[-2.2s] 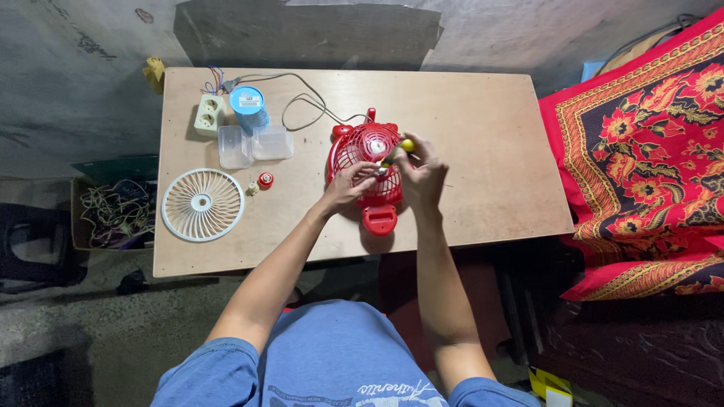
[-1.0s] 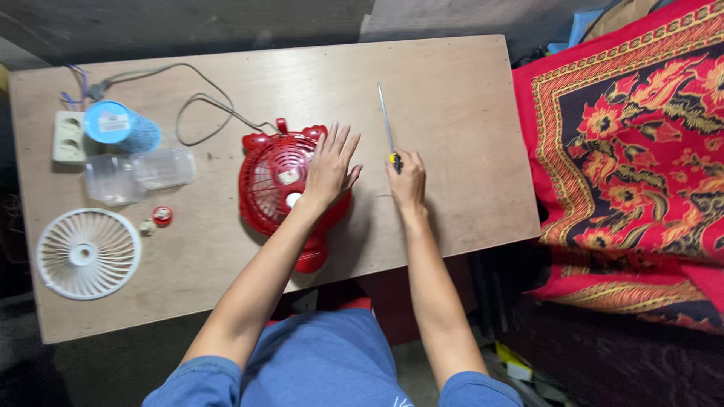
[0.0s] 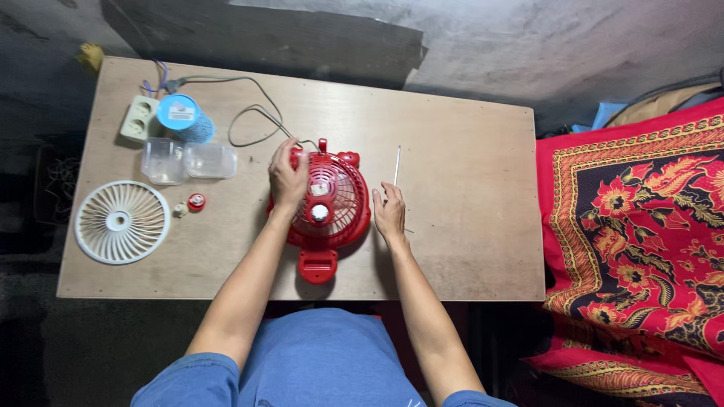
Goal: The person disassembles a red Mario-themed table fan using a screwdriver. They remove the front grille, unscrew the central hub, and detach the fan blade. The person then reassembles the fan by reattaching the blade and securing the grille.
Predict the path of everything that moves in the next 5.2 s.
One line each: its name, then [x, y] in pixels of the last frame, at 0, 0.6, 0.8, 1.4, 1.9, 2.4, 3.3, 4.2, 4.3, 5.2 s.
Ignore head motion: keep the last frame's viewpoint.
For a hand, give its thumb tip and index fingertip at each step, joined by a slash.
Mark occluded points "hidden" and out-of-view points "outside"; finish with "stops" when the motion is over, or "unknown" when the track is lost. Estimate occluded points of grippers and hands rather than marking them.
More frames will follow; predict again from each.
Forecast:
red fan rear housing with motor: [320, 203] [328, 197] [331, 183] [339, 161] [333, 152] [324, 152] [312, 155] [322, 153] [324, 156] [318, 142]
red Mario front frame: hidden hidden hidden [339, 185] [338, 175] [325, 170] [322, 177] [310, 191] [317, 186] [316, 182]
left hand: [302, 152]/[295, 141] [280, 165]/[284, 174] [276, 160]/[283, 169] [286, 150]/[294, 168] [308, 118]/[320, 118] [334, 111]/[344, 126] [333, 104]/[341, 122] [310, 130]/[318, 116] [310, 134]/[319, 121] [299, 119]/[306, 110]
right hand: [375, 192]/[383, 184] [371, 188]/[372, 182] [376, 181]/[376, 178] [381, 174]/[373, 182] [383, 160]/[377, 167] [391, 136]/[392, 129] [340, 171]/[357, 150] [330, 193]/[343, 186] [336, 188]/[349, 180] [344, 173]/[346, 163]

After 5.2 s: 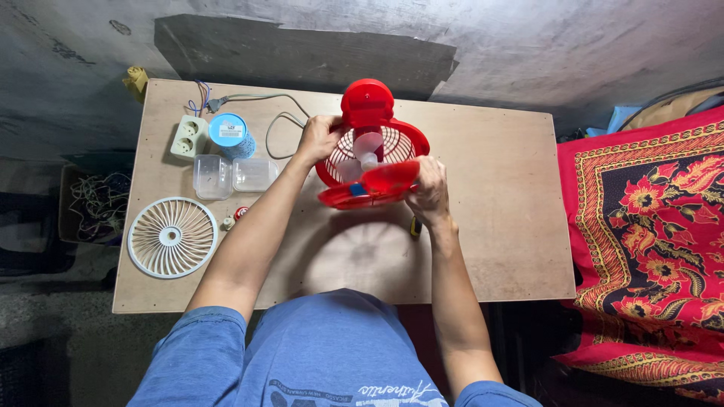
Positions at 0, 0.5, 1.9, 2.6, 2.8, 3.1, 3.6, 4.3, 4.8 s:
red fan rear housing with motor: [371, 149] [362, 181] stops
red Mario front frame: [371, 188] [364, 194] [357, 183] [384, 173] [389, 175] [380, 162] [397, 155] [433, 158] [497, 174]
translucent fan blade: [368, 158] [360, 190] [351, 190] [359, 182] stops
left hand: [344, 127]/[350, 119] [340, 145]/[342, 142] [339, 145]/[317, 128] [346, 171]/[330, 149] [347, 173]/[331, 152] [339, 168]/[322, 154] [373, 185]/[363, 150] [412, 151]/[403, 120] [464, 143]/[454, 140]
right hand: [398, 178]/[402, 168] [391, 158]/[394, 132] [392, 194]/[402, 192] [409, 199]/[413, 201] [416, 196]/[422, 194] [417, 183]/[420, 181] [444, 183]/[452, 169] [493, 188]/[487, 173] [563, 183]/[552, 172]

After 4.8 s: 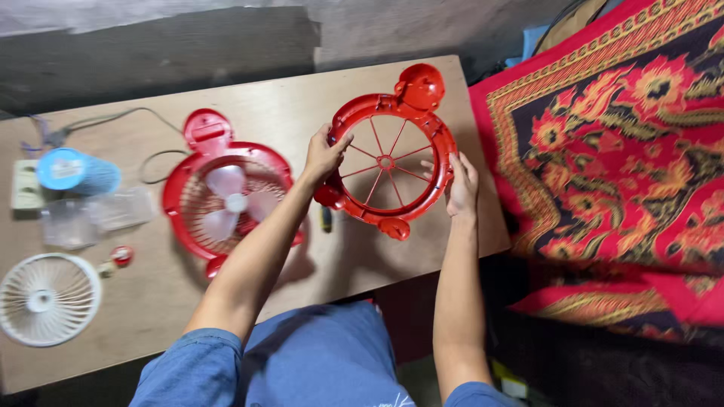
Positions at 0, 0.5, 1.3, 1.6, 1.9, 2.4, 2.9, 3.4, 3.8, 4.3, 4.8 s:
red Mario front frame: [386, 163] [428, 136] [437, 147] stops
translucent fan blade: [235, 202] [235, 202] [235, 202] [235, 202] [249, 209] [258, 209] [260, 211] [262, 209] [268, 206] [264, 203] [253, 196]
left hand: [350, 135]/[344, 132] [397, 132]/[373, 125] [367, 141]/[343, 119] [285, 172]/[258, 153] [245, 189]/[228, 183] [265, 192]/[259, 202] [266, 188]/[263, 201] [267, 190]/[267, 206] [270, 191]/[267, 204] [265, 187]/[268, 204] [256, 178]/[259, 195]
right hand: [454, 158]/[447, 146] [461, 139]/[475, 122] [384, 138]/[389, 119] [295, 171]/[294, 155] [255, 202]/[264, 189] [254, 206]/[271, 212] [258, 206]/[271, 212] [257, 206]/[269, 215] [261, 209]/[286, 214] [253, 204]/[274, 214] [246, 193]/[258, 186]

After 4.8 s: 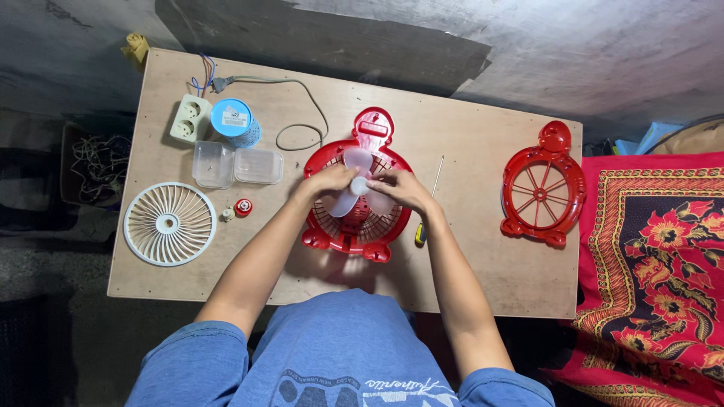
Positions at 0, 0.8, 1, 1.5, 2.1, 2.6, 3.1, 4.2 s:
yellow and black screwdriver: [430, 203] [430, 203] [430, 203] [430, 203] [430, 203] [430, 203] [440, 185] [411, 150]
translucent fan blade: [360, 185] [430, 170] [461, 175] [542, 186] [533, 187] [545, 197] stops
left hand: [358, 168]/[351, 183] [417, 195]/[419, 148] [444, 197]/[453, 162] [525, 205]/[531, 180] [511, 200]/[510, 170] [445, 188]/[442, 162] [423, 189]/[431, 160] [386, 156]/[393, 145]
right hand: [369, 185]/[372, 179] [428, 192]/[446, 163] [456, 197]/[481, 169] [540, 204]/[565, 184] [524, 194]/[548, 177] [437, 198]/[440, 189] [429, 189]/[435, 185] [411, 143]/[418, 134]

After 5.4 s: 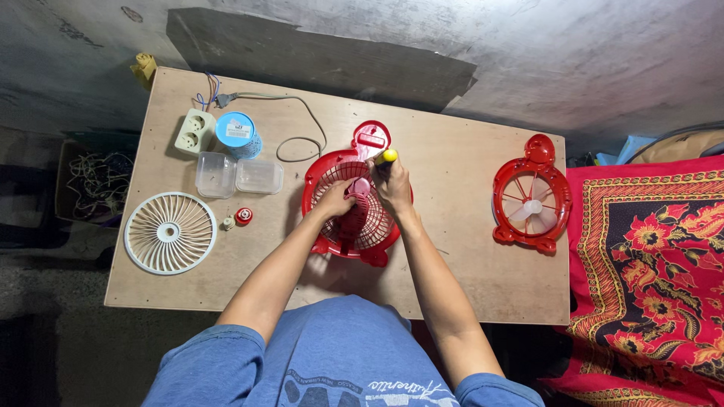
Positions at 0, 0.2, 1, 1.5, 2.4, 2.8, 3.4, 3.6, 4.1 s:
yellow and black screwdriver: [381, 171] [386, 171] [378, 166] hidden hidden hidden [370, 153] [372, 157] [372, 161]
left hand: [356, 199]/[354, 177] [358, 196]/[354, 176] [360, 181]/[362, 178] [363, 192]/[360, 176] [363, 184]/[361, 174] [364, 171]/[368, 163] [372, 166]/[363, 155] [371, 174]/[366, 150] [355, 164]/[363, 155]
right hand: [369, 162]/[377, 160] [374, 161]/[382, 158] [361, 167]/[377, 158] [377, 156]/[376, 158] [367, 155]/[371, 154] [364, 154]/[365, 150] [362, 143]/[380, 141] [363, 151]/[366, 141] [359, 159]/[367, 132]

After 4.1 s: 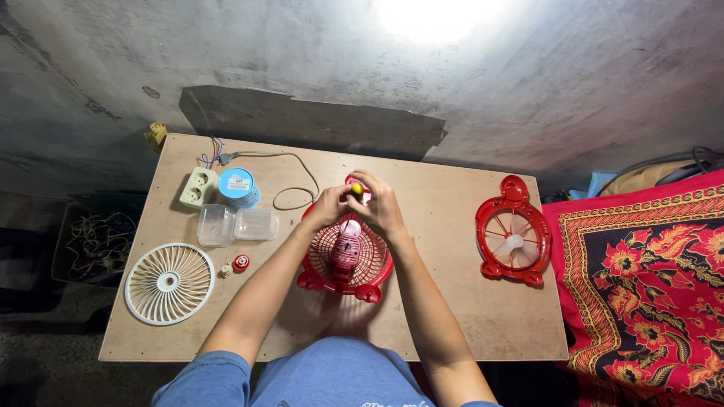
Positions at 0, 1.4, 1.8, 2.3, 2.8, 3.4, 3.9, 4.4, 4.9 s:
left hand: [345, 204]/[353, 196] [363, 208]/[358, 199] [356, 212]/[356, 204] [362, 209]/[359, 189] [354, 207]/[356, 195] [357, 207]/[357, 180] [358, 197]/[354, 193] [358, 209]/[356, 180] [358, 200]/[355, 191]
right hand: [347, 198]/[354, 173] [350, 189]/[364, 184] [350, 204]/[350, 175] [352, 189]/[362, 184] [345, 194]/[357, 174] [347, 191]/[352, 173] [342, 189]/[360, 180] [346, 187]/[350, 168] [343, 188]/[362, 181]

